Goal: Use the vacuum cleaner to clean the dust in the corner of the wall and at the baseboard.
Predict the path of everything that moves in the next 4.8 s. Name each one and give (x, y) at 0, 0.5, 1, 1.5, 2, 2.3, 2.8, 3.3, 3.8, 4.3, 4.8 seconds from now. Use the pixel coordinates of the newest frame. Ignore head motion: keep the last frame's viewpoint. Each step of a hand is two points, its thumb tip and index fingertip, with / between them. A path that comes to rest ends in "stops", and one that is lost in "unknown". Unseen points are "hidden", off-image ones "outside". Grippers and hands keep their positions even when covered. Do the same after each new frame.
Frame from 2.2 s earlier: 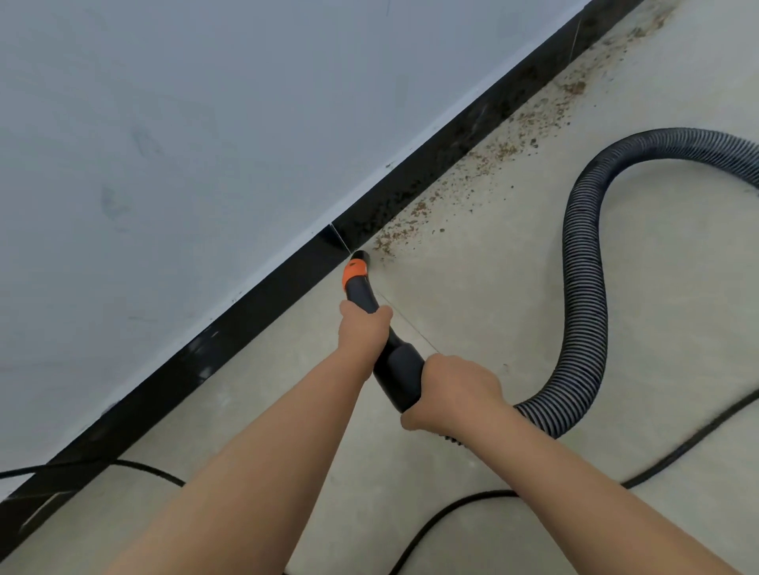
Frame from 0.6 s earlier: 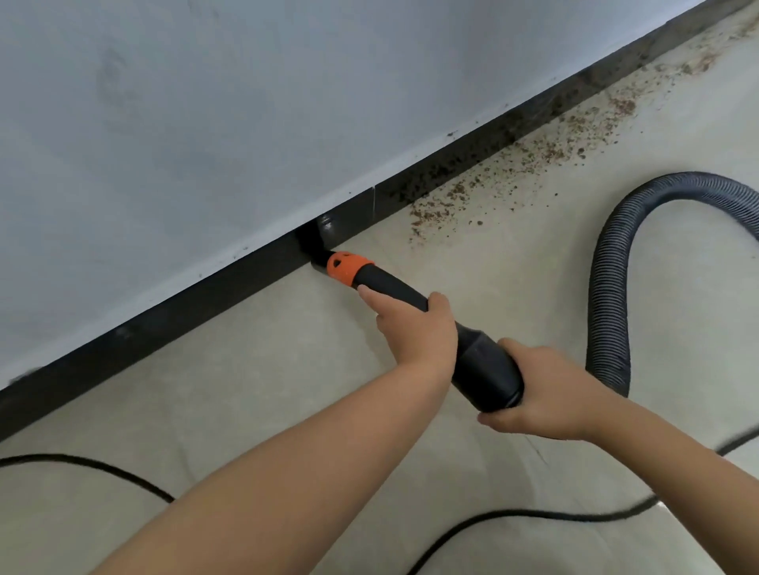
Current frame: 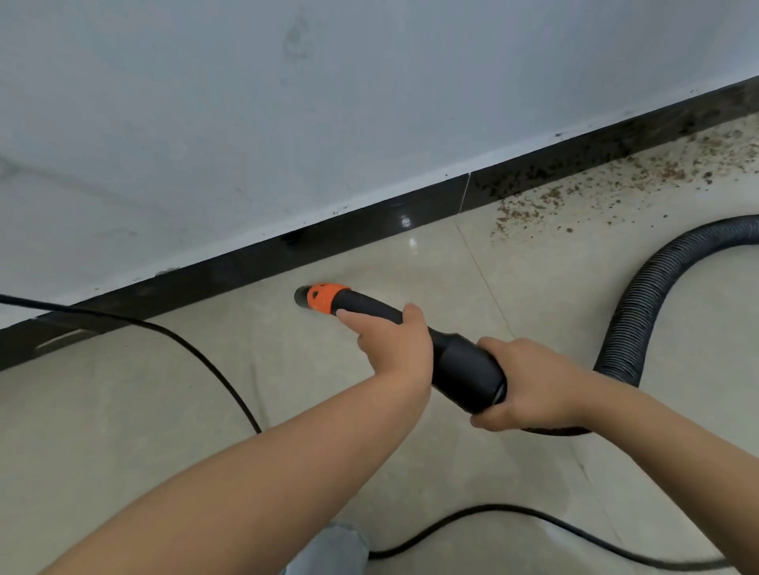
black vacuum hose with orange-trimmed nozzle: (458, 365) (510, 337) (541, 336) (532, 324) (568, 313) (590, 317) (514, 343) (507, 334) (565, 338) (570, 360) (555, 338)
left hand: (406, 304)/(337, 307) (471, 274)/(406, 264) (543, 261)/(497, 246) (548, 245)/(514, 235) (576, 236)/(542, 231) (596, 255)/(565, 250) (459, 267)/(429, 279) (450, 259)/(417, 270) (481, 270)/(449, 286) (553, 258)/(530, 277) (558, 242)/(553, 270)
right hand: (462, 418)/(471, 375) (505, 392)/(525, 349) (534, 368)/(579, 353) (518, 351)/(552, 333) (553, 336)/(586, 320) (575, 347)/(615, 332) (515, 389)/(528, 343) (507, 380)/(525, 340) (584, 395)/(586, 352) (566, 399)/(616, 375) (551, 368)/(587, 338)

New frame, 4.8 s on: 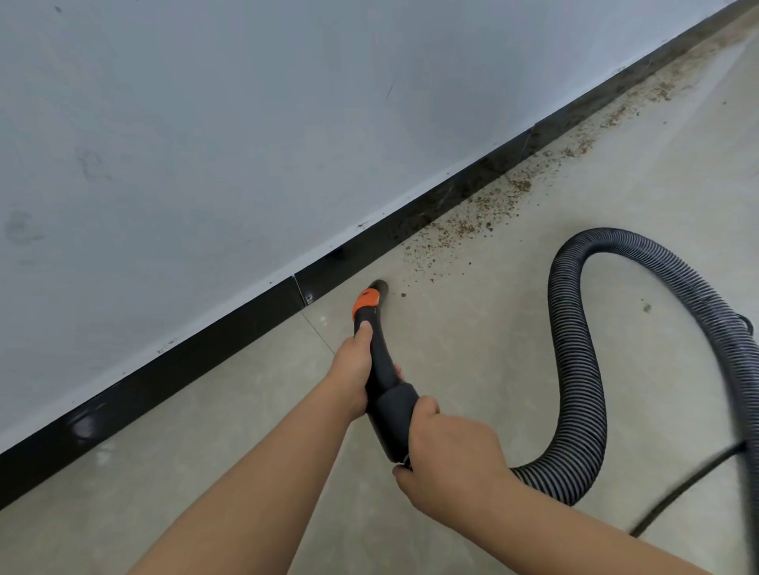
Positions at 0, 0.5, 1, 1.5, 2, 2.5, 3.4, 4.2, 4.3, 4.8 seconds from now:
black vacuum hose with orange-trimmed nozzle: (394, 410) (409, 421) (420, 381) (460, 367) (487, 363) (442, 349) (455, 337) (503, 343) (507, 345) (505, 358)
left hand: (373, 321)/(381, 344) (384, 328)/(392, 354) (384, 299)/(390, 326) (432, 284)/(429, 312) (455, 285)/(446, 308) (428, 291)/(401, 295) (449, 289)/(424, 289) (480, 283)/(433, 269) (483, 283)/(435, 270) (464, 295)/(410, 289)
right hand: (391, 445)/(417, 401) (410, 458)/(432, 421) (421, 420)/(448, 387) (457, 406)/(485, 373) (496, 411)/(520, 381) (447, 380)/(466, 354) (464, 377)/(470, 351) (494, 372)/(521, 345) (495, 375)/(520, 345) (500, 387)/(514, 351)

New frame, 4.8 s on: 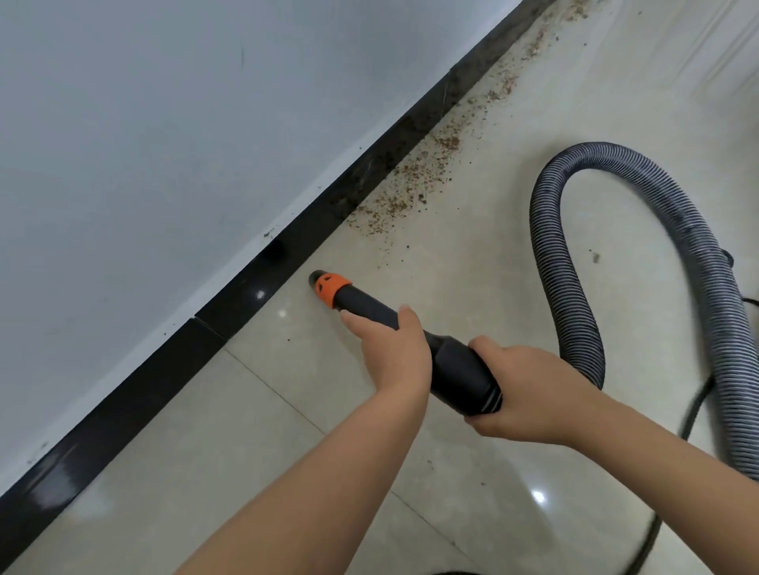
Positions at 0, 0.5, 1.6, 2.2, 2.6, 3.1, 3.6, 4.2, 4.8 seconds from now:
black vacuum hose with orange-trimmed nozzle: (457, 369) (445, 371) (445, 359) (511, 346) (466, 337) (425, 319) (431, 300) (442, 338) (346, 426)
left hand: (399, 303)/(339, 305) (380, 330)/(315, 347) (416, 297)/(365, 280) (483, 278)/(423, 262) (440, 271)/(379, 258) (401, 260)/(358, 243) (408, 245)/(368, 229) (399, 287)/(341, 282) (281, 384)/(216, 397)
right hand: (457, 406)/(465, 359) (465, 422)/(454, 368) (458, 402)/(475, 359) (524, 390)/(538, 351) (478, 379)/(493, 340) (435, 353)/(453, 319) (440, 329)/(457, 299) (449, 371)/(460, 334) (366, 471)/(368, 422)

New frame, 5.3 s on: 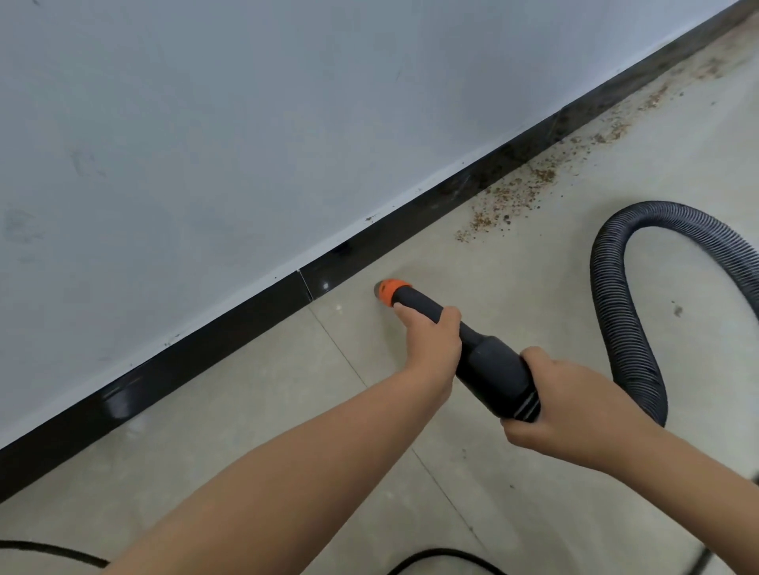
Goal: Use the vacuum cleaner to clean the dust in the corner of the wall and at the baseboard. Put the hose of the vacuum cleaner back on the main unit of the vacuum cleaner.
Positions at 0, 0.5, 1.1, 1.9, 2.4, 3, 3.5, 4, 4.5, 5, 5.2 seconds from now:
black vacuum hose with orange-trimmed nozzle: (491, 369) (516, 343) (509, 315) (510, 328) (568, 350) (566, 341) (529, 323) (560, 343) (670, 322) hidden hidden
left hand: (451, 312)/(404, 301) (505, 280)/(464, 268) (498, 256)/(467, 245) (494, 263)/(460, 251) (551, 278)/(506, 259) (551, 273)/(509, 254) (519, 260)/(483, 248) (551, 284)/(518, 261) (676, 158)/(524, 123) unknown
right hand: (492, 407)/(511, 373) (509, 372)/(546, 353) (505, 339)/(532, 322) (507, 349)/(531, 330) (558, 367)/(595, 353) (558, 361)/(588, 348) (531, 349)/(555, 325) (561, 363)/(584, 334) (657, 460)/(668, 412) unknown

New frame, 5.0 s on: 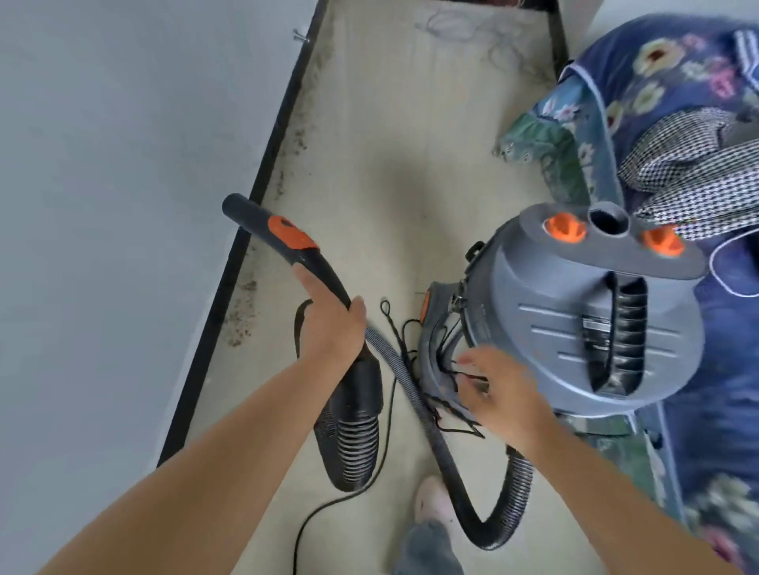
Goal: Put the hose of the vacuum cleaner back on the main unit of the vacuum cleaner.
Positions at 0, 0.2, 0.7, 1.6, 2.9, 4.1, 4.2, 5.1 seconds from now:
black vacuum hose with orange-trimmed nozzle: (353, 379) (442, 343) (505, 275) (547, 204) outside outside outside outside
gray canister vacuum cleaner with orange knobs: (581, 314) (581, 314) (580, 313) (583, 304) outside outside outside outside
left hand: (355, 292)/(290, 260) (462, 262)/(412, 200) (542, 229)/(527, 172) (555, 232)/(547, 173) outside outside outside outside
right hand: (459, 372)/(455, 362) (573, 310)/(567, 308) (635, 235)/(653, 227) (588, 293)/(607, 271) outside outside outside outside

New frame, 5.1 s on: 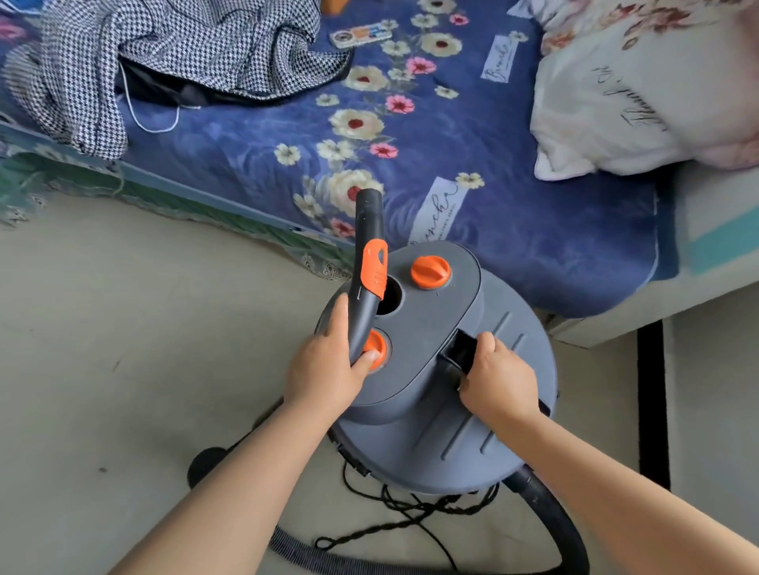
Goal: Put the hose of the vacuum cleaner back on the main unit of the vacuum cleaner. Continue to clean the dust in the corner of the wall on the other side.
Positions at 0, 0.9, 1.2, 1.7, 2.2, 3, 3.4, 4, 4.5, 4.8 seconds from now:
black vacuum hose with orange-trimmed nozzle: (359, 322) (193, 258) (149, 254) (129, 253) (128, 350) (27, 465) outside outside outside outside
gray canister vacuum cleaner with orange knobs: (435, 368) (288, 279) (237, 257) (204, 233) (198, 248) (190, 258) (317, 294) stops
left hand: (371, 337)/(337, 279) (213, 272)/(180, 257) (170, 262)/(138, 268) (153, 247)/(142, 267) (89, 269)/(84, 295) outside outside unknown
right hand: (476, 366)/(482, 355) (314, 270)/(310, 252) (268, 239)/(257, 224) (226, 199)/(213, 186) (114, 183)/(113, 181) (107, 219)/(97, 193) outside outside outside outside

